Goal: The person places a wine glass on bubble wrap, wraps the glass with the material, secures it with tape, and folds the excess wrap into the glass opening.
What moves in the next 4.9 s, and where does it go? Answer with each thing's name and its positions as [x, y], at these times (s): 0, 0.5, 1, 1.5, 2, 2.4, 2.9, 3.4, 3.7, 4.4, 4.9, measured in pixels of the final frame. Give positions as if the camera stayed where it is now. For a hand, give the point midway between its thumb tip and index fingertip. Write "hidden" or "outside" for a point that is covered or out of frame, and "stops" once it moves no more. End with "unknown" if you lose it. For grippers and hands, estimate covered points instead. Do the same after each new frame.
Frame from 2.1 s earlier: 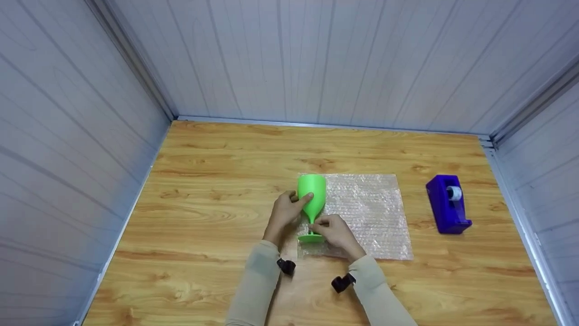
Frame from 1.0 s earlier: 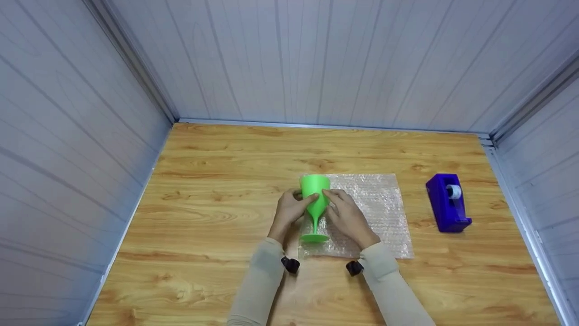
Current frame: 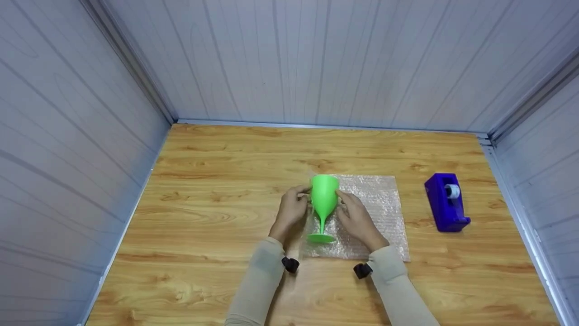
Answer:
green plastic wine glass: [324, 203] [328, 203] [332, 204] [334, 204] [337, 204] [338, 204] stops
left hand: [308, 189] [314, 189] [319, 188] [323, 189] [327, 188] [330, 188] [335, 189] [331, 186] [331, 187] [336, 188] [340, 189]
right hand: [334, 197] [339, 198] [342, 197] [344, 198] [344, 199] [345, 198] [340, 197] [342, 196] [342, 196] [347, 195] [349, 194]

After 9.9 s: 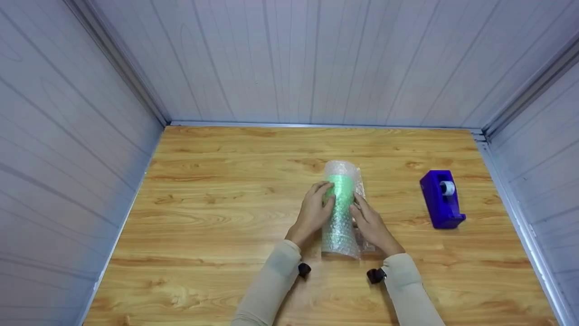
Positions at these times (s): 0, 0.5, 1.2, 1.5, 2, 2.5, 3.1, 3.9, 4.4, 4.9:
left hand: [331, 187] [336, 188] [338, 187] [340, 188] [344, 190] [346, 190] [345, 190] [333, 193] [331, 200] [325, 204]
right hand: [349, 196] [351, 196] [350, 196] [351, 196] [354, 198] [356, 197] [356, 197] [357, 200] [349, 206] [336, 212]

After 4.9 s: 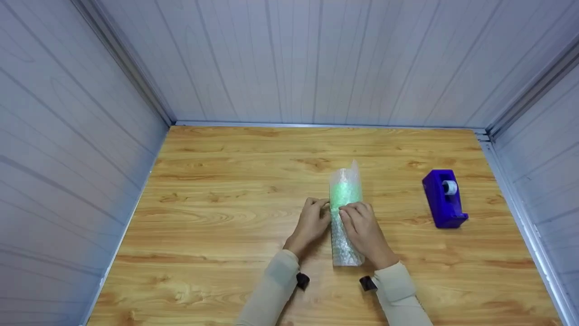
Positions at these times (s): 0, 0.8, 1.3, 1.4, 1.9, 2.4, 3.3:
left hand: [327, 202] [345, 192] stops
right hand: [337, 210] [346, 216] [369, 210] [378, 207] [426, 203] [459, 207] [459, 206]

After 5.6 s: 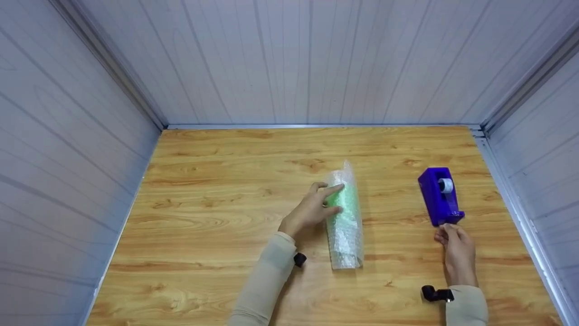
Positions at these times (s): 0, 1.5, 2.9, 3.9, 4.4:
strip of clear tape: [445, 225] [350, 193] hidden hidden hidden
left hand: [340, 195] [345, 194] [345, 195] [340, 195] [328, 187]
right hand: [438, 223] [345, 195] [344, 195] [351, 195] [347, 200]

